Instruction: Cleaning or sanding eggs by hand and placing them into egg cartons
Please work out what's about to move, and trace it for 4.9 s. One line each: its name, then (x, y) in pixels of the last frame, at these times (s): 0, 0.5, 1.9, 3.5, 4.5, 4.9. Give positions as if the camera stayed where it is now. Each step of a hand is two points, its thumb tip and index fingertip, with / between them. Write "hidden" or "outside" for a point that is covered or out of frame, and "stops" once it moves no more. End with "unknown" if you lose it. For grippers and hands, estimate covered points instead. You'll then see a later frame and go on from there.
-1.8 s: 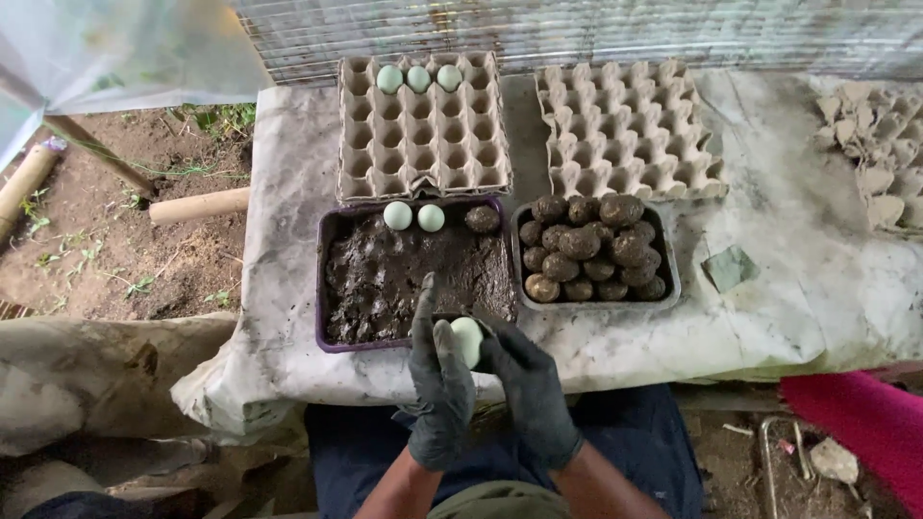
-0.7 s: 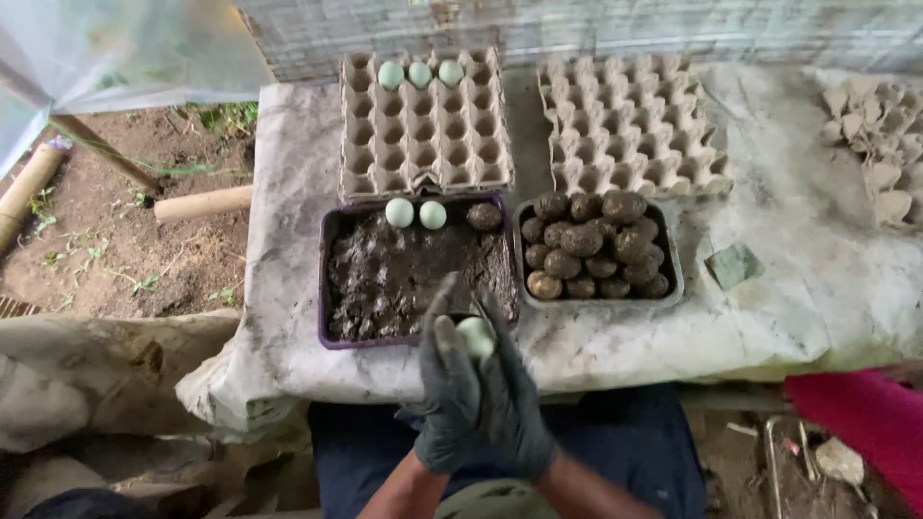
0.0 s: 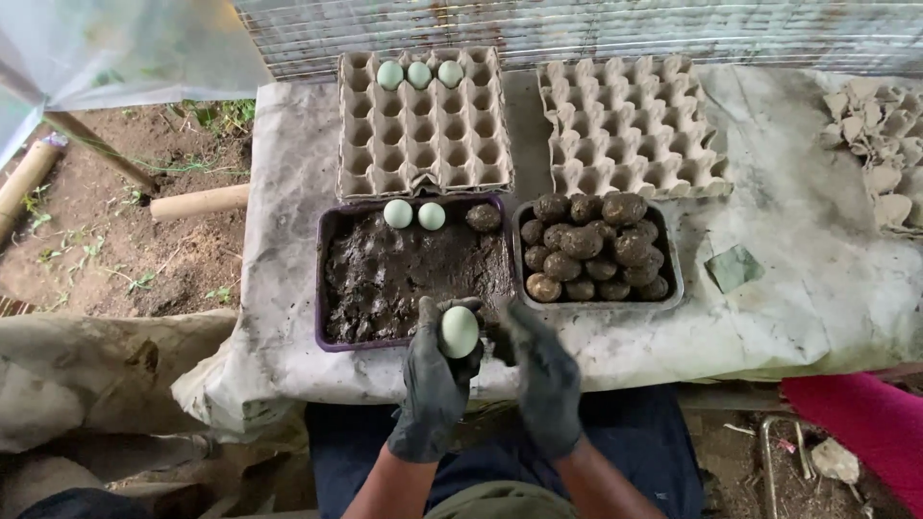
pale green egg: (459, 332) (467, 335) (479, 345) hidden (480, 356) (465, 346)
gray sandpaper piece: (502, 334) (485, 338) (479, 318) hidden (476, 313) (486, 341)
left hand: (422, 303)/(474, 302) (451, 313)/(465, 309) (455, 320)/(473, 319) (438, 311)/(461, 333) (452, 315)/(472, 346) (439, 306)/(477, 326)
right hand: (513, 341)/(505, 310) (485, 355)/(483, 316) (492, 344)/(479, 301) (480, 378)/(459, 324) (498, 350)/(482, 304) (499, 373)/(475, 328)

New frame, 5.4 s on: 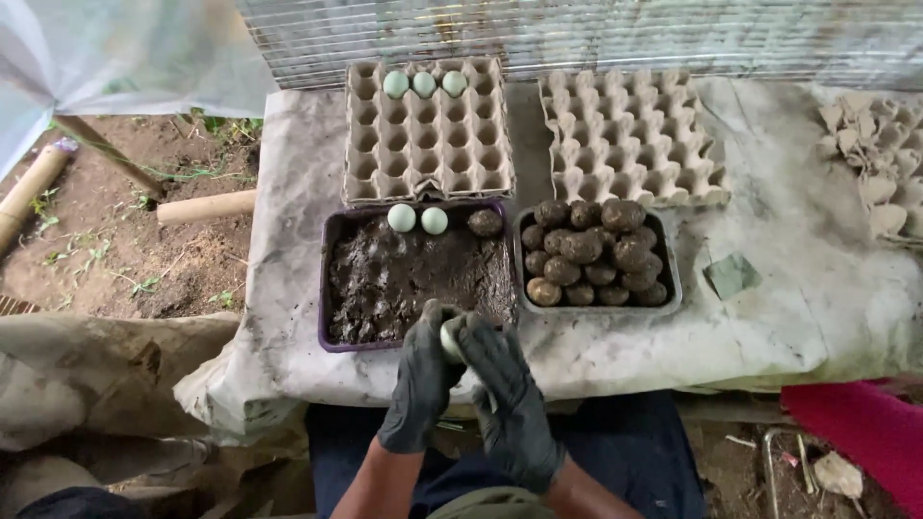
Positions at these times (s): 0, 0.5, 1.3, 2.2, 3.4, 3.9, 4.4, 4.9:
pale green egg: (453, 339) (443, 327) hidden (467, 329) (474, 334) (449, 324) (478, 347) (449, 320)
gray sandpaper piece: (461, 347) hidden hidden (519, 318) (487, 306) (448, 342) (479, 296) (479, 342)
left hand: (447, 310)/(472, 323) (417, 293)/(466, 312) (446, 309)/(483, 322) (452, 302)/(485, 319) (444, 311)/(463, 313) (434, 307)/(445, 305) (451, 318)/(468, 321) (423, 298)/(445, 296)
right hand: (478, 375)/(465, 329) (511, 376)/(500, 330) (458, 389)/(462, 325) (523, 347)/(516, 305) (497, 345)/(495, 328) (466, 380)/(454, 326) (476, 339)/(473, 287) (488, 361)/(483, 320)

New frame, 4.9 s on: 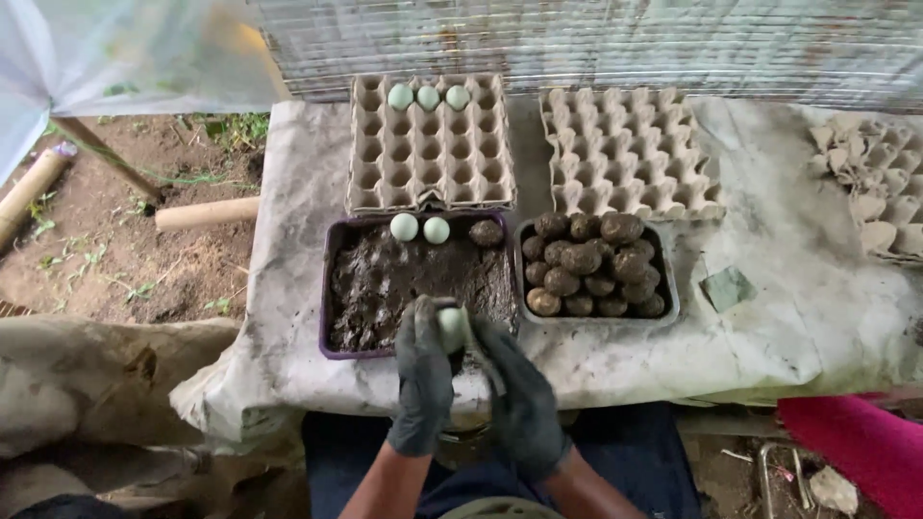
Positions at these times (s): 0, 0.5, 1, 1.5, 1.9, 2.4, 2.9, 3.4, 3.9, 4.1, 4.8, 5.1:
pale green egg: (450, 329) (466, 341) (470, 343) (473, 346) (461, 335) (460, 334) (460, 333) (468, 338) (476, 343) (476, 344) (479, 349) (474, 343)
gray sandpaper piece: (480, 350) (465, 314) (453, 325) (465, 312) (465, 319) (466, 328) (467, 336) (471, 321) (474, 311) (462, 330) (494, 318) (460, 319)
left hand: (425, 306)/(446, 304) (441, 315)/(467, 312) (432, 320)/(444, 308) (446, 315)/(470, 319) (436, 312)/(467, 306) (459, 318)/(479, 318) (448, 316)/(471, 316) (442, 325)/(469, 304) (444, 317)/(466, 310) (460, 330)/(470, 310) (450, 315)/(482, 317) (439, 322)/(469, 309)
right hand: (489, 369)/(485, 328) (478, 361)/(475, 313) (460, 387)/(461, 331) (485, 360)/(469, 317) (491, 347)/(492, 305) (484, 370)/(475, 328) (479, 381)/(471, 322) (480, 377)/(463, 327) (492, 341)/(482, 308) (485, 352)/(481, 318) (487, 350)/(481, 309) (480, 374)/(465, 323)

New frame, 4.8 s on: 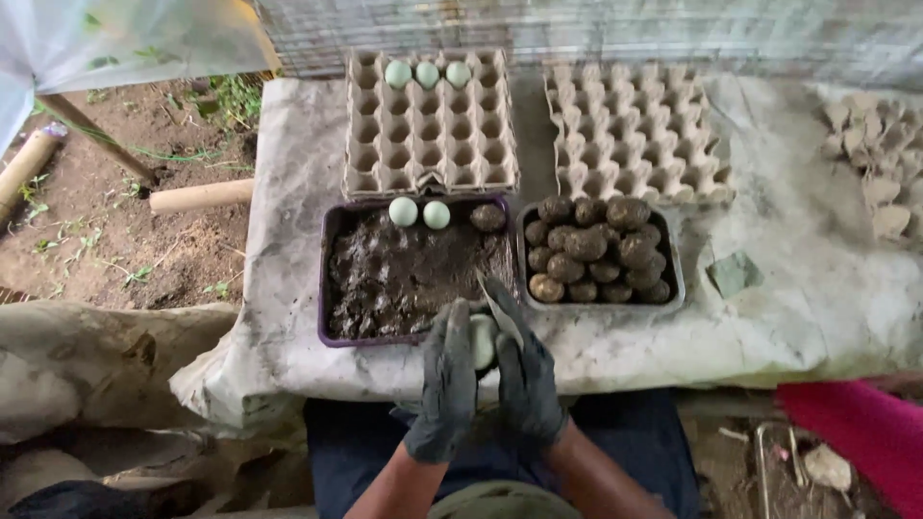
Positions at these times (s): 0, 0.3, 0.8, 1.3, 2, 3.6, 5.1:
pale green egg: (482, 340) (477, 334) (468, 323) (461, 312) hidden (466, 320) (487, 349)
gray sandpaper piece: (498, 308) (462, 310) (482, 333) (480, 316) (476, 322) (474, 320) (491, 307)
left hand: (452, 306)/(484, 307) (440, 312)/(471, 298) (461, 299)/(477, 301) (439, 295)/(468, 289) (455, 311)/(480, 297) (471, 307)/(459, 298) (495, 340)/(453, 285)
right hand: (490, 341)/(484, 298) (484, 367)/(467, 314) (491, 350)/(486, 312) (491, 362)/(484, 312) (499, 348)/(500, 295) (483, 364)/(481, 310) (503, 336)/(490, 298)

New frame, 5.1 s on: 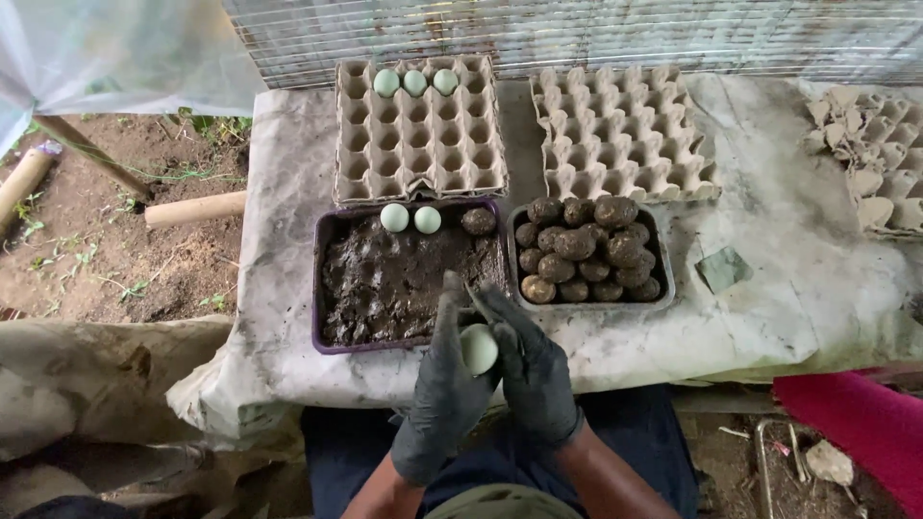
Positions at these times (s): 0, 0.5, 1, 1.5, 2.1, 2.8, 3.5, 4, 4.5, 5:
pale green egg: (477, 349) (476, 348) (476, 347) (472, 339) (467, 338) (460, 337) (449, 330) (463, 337) (453, 314) (447, 326)
gray sandpaper piece: (480, 307) (474, 310) (469, 312) (467, 309) (441, 346) (450, 339) (459, 332) (462, 305) (479, 315) (453, 335)
left hand: (486, 340)/(442, 286) (473, 341)/(424, 271) (486, 338)/(425, 274) (493, 346)/(434, 270) (464, 329)/(438, 272) (488, 332)/(413, 266) (475, 338)/(455, 285) (491, 345)/(435, 262) (461, 309)/(459, 292) (435, 324)/(448, 309)
right hand: (492, 335)/(479, 298) (460, 384)/(457, 327) (471, 357)/(478, 305) (485, 342)/(467, 298) (463, 382)/(443, 331) (487, 332)/(463, 294) (470, 369)/(459, 320) (476, 324)/(457, 287) (481, 350)/(489, 301) (464, 364)/(458, 316)

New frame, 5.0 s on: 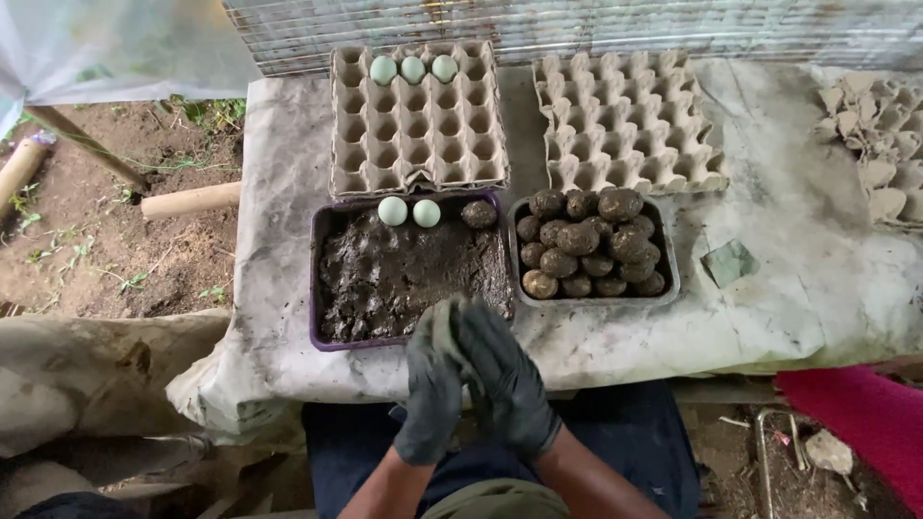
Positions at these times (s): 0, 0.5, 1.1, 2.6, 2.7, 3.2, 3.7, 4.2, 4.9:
pale green egg: (446, 329) (453, 325) (450, 339) (487, 350) (487, 354) (475, 343) (481, 356) (461, 340) (479, 347)
gray sandpaper piece: (451, 340) (455, 350) (459, 307) (527, 327) (528, 329) (514, 387) (506, 333) (470, 358) (474, 306)
left hand: (434, 328)/(447, 312) (434, 305)/(452, 317) (435, 339)/(436, 319) (508, 385)/(482, 314) (506, 386)/(479, 314) (489, 378)/(472, 311) (492, 395)/(472, 328) (482, 377)/(463, 308) (492, 385)/(471, 313)
right hand: (463, 371)/(456, 322) (457, 381)/(457, 335) (476, 361)/(467, 325) (518, 348)/(517, 326) (519, 351)/(519, 325) (521, 384)/(502, 336) (509, 358)/(491, 320) (491, 392)/(475, 346) (504, 375)/(480, 311)

